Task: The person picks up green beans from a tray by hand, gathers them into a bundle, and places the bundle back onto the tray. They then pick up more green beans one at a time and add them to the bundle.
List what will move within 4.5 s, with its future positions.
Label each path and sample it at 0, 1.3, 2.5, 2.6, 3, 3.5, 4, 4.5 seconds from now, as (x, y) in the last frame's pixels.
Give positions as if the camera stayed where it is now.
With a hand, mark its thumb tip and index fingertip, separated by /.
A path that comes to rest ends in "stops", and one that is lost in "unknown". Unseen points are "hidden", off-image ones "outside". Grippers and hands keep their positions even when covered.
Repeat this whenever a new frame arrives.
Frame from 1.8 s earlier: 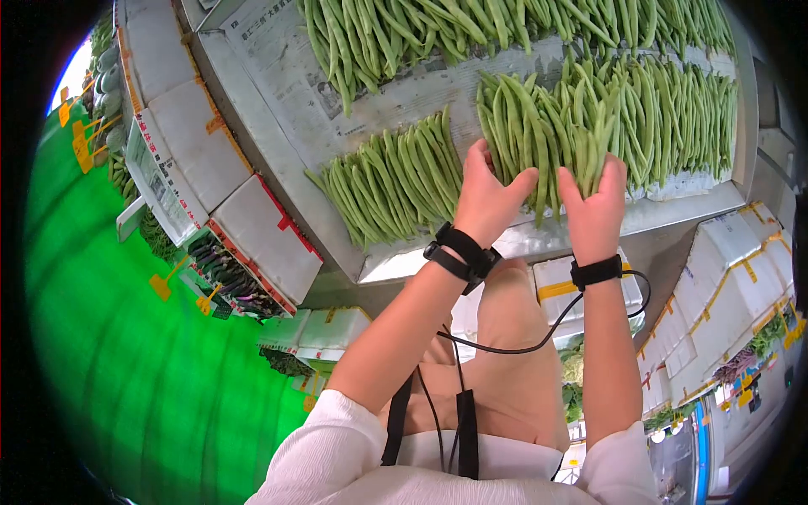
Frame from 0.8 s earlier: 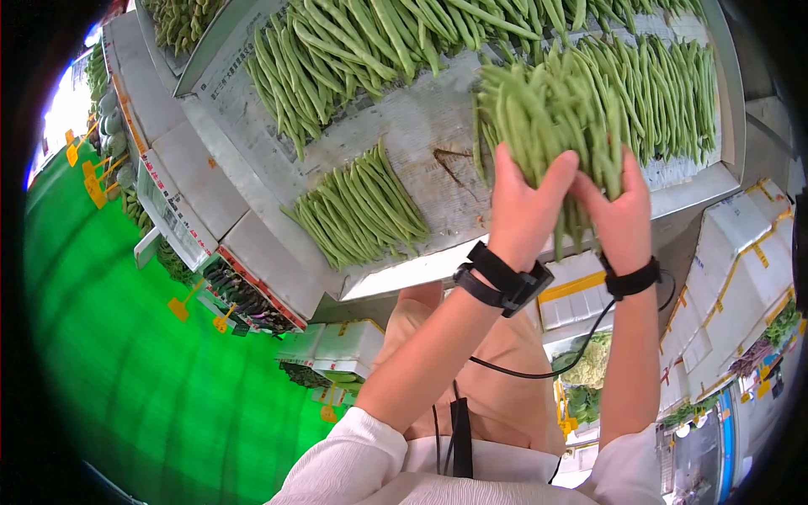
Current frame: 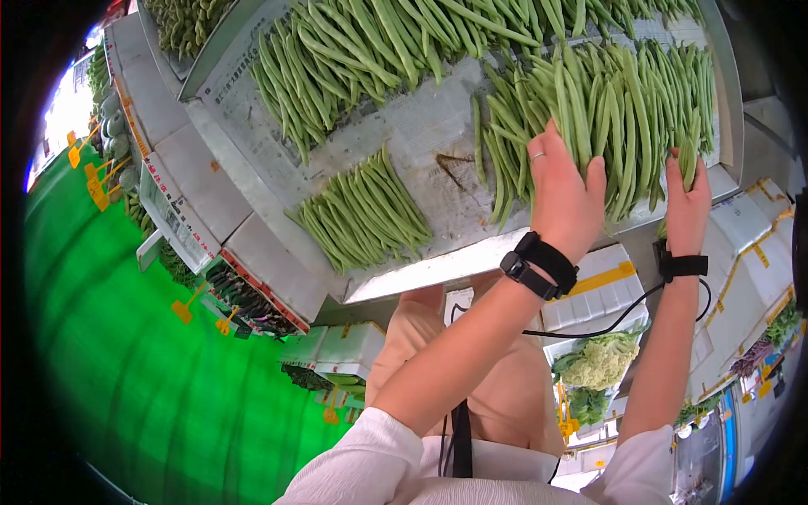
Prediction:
large bunch of green beans: (593, 129) (593, 123) (475, 155) (475, 155) (542, 137) (620, 112) (593, 108) (573, 128)
handful of green beans: hidden hidden (523, 250) (525, 261) (534, 263) (614, 229) (585, 199) (505, 203)
left hand: (594, 165)/(553, 121) (580, 174)/(513, 127) (447, 249)/(455, 228) (458, 234)/(448, 205) (540, 180)/(477, 132) (600, 151)/(544, 115) (545, 166)/(502, 131) (467, 212)/(476, 205)
right hand: (672, 159)/(674, 150) (641, 131)/(670, 105) (492, 275)/(504, 241) (496, 282)/(509, 250) (520, 302)/(532, 250) (609, 271)/(612, 209) (572, 234)/(575, 187) (488, 234)/(497, 201)

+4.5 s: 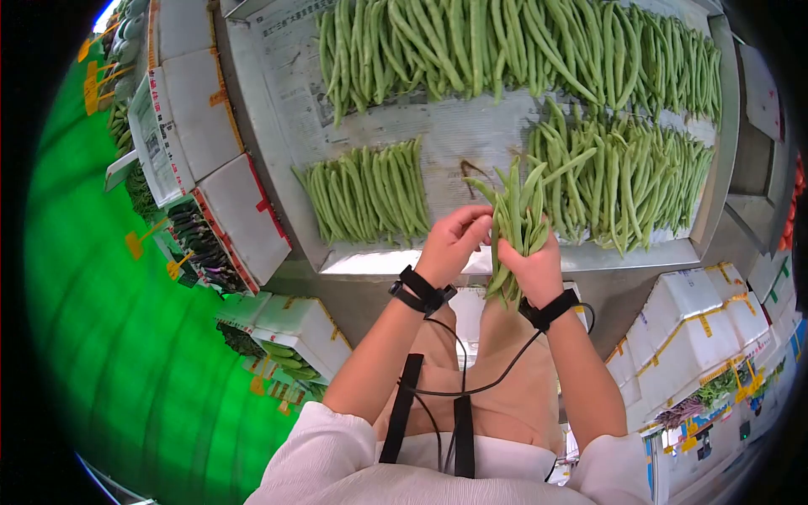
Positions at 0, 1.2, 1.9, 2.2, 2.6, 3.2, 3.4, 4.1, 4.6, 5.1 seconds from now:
handful of green beans: (519, 221) (476, 199) (486, 195) (481, 195) (476, 196) (497, 201) (495, 202) (499, 204) (489, 195) (523, 194)
curved green bean: hidden (455, 176) (458, 179) (456, 181) (448, 182) (434, 174) (436, 174) (435, 173) (428, 171) (428, 171)
long green bean: hidden hidden hidden hidden hidden hidden hidden hidden (469, 193) (441, 178)
left hand: (484, 219)/(491, 215) (443, 207)/(448, 202) (429, 182)/(420, 180) (428, 181)/(416, 186) (448, 205)/(447, 201) (435, 187)/(425, 188) (437, 189)/(426, 191) (437, 184)/(422, 185) (459, 212)/(460, 199) (446, 200)/(437, 201)
right hand: (499, 242)/(512, 217) (454, 215)/(463, 202) (466, 212)/(481, 193) (462, 213)/(477, 191) (455, 214)/(466, 194) (471, 220)/(479, 205) (471, 220)/(478, 205) (473, 223)/(483, 203) (463, 215)/(473, 197) (492, 203)/(504, 191)

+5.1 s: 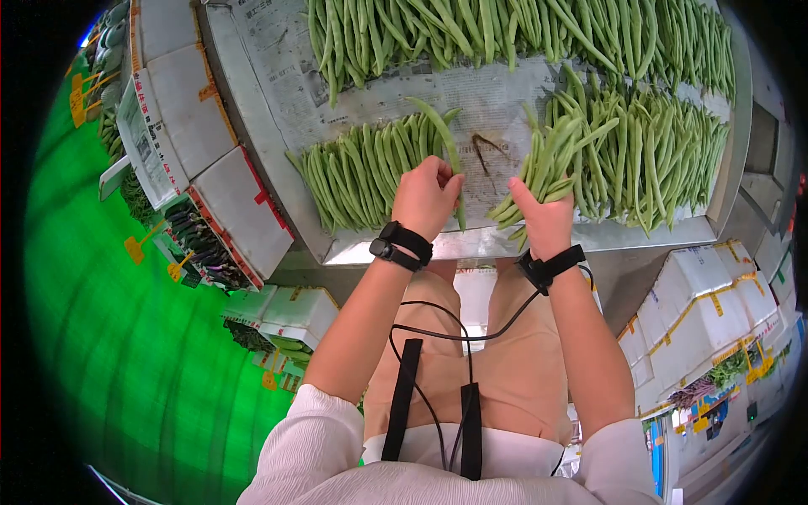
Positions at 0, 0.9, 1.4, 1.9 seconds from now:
handful of green beans: (545, 170) (513, 176) stops
long green bean: (453, 155) (449, 152) (449, 154) (449, 140)
left hand: (459, 180)/(448, 181) (458, 165)/(444, 172) (456, 163)/(450, 167) (474, 162)/(465, 164)
right hand: (512, 181)/(524, 168) (484, 195)/(495, 174) stops

